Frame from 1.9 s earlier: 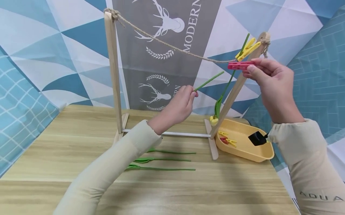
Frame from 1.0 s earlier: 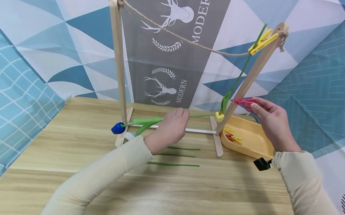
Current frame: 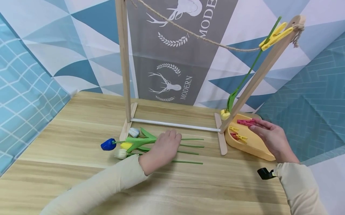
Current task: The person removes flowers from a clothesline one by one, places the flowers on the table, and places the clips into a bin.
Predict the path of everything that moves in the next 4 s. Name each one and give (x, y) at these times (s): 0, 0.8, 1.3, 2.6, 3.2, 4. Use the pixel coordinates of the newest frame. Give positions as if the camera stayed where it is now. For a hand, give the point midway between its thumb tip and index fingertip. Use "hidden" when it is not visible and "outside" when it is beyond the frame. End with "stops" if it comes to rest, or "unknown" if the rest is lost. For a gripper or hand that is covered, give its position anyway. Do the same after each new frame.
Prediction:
blue tulip: (149, 140) (145, 158) (144, 162) (146, 167) stops
red clothespin: (246, 122) (248, 129) (247, 131) (249, 134) (250, 134) (245, 133)
left hand: (171, 143) (164, 163) (162, 169) (165, 173) (165, 173) (165, 170)
right hand: (251, 123) (252, 130) (252, 132) (253, 135) (253, 134) (249, 133)

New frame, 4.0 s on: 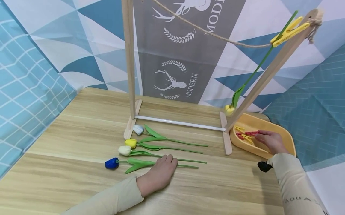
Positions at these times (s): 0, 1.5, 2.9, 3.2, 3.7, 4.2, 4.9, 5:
blue tulip: (150, 164) (150, 162) (153, 159) (155, 160) (163, 173) stops
left hand: (168, 168) (168, 169) (169, 167) (172, 166) (180, 157) (186, 128) (202, 100) (205, 98)
right hand: (256, 134) (253, 135) (255, 133) (257, 128) (258, 117) (258, 110) (255, 97) (255, 95)

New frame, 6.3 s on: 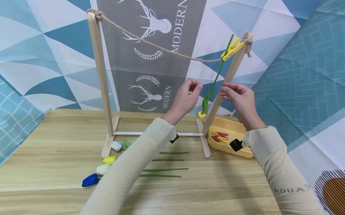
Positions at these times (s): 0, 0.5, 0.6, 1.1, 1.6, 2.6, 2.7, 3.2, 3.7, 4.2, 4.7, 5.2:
pale yellow tulip: (215, 82) (215, 82) (215, 82) (215, 82) (215, 82) (217, 81) (216, 81) (217, 81) (217, 81) (216, 80) (211, 83) (205, 91)
yellow clothespin: (232, 50) (232, 50) (232, 50) (232, 50) (232, 50) (232, 49) (233, 49) (233, 50) (233, 50) (234, 51) (240, 46) (247, 51)
left hand: (199, 85) (205, 81) (206, 79) (210, 77) (212, 75) (218, 76) (219, 77) (219, 75) (219, 76) (218, 76) (213, 82) (206, 90)
right hand: (220, 85) (230, 71) (233, 67) (238, 54) (239, 46) (235, 43) (234, 43) (237, 43) (235, 40) (237, 43) (248, 36) (256, 44)

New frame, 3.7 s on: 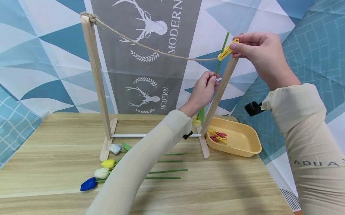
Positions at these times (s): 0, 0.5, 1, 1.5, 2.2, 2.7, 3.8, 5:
pale yellow tulip: (213, 81) (213, 80) (208, 84) (202, 91) (182, 109) (167, 122) (138, 146) (126, 168)
yellow clothespin: (229, 50) (229, 51) (235, 47) (242, 51) (239, 77) (231, 94) (225, 116) (221, 124)
left hand: (216, 76) (215, 77) (210, 82) (203, 91) (191, 108) (178, 122) (154, 147) (141, 168)
right hand: (230, 41) (232, 43) (243, 36) (251, 44) (245, 73) (235, 91) (228, 114) (225, 124)

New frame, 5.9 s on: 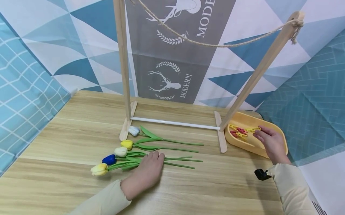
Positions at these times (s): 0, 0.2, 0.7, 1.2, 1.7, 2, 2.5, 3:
pale yellow tulip: (138, 164) (138, 164) (139, 165) (140, 168) (139, 172) (138, 174) stops
yellow clothespin: (253, 130) (254, 131) (255, 135) (254, 137) (255, 138) (254, 138) (252, 138) (251, 138)
left hand: (155, 165) (154, 167) (155, 168) (157, 170) (156, 173) stops
right hand: (255, 128) (258, 130) (258, 134) (257, 135) (257, 136) (257, 137) (254, 140) (254, 142)

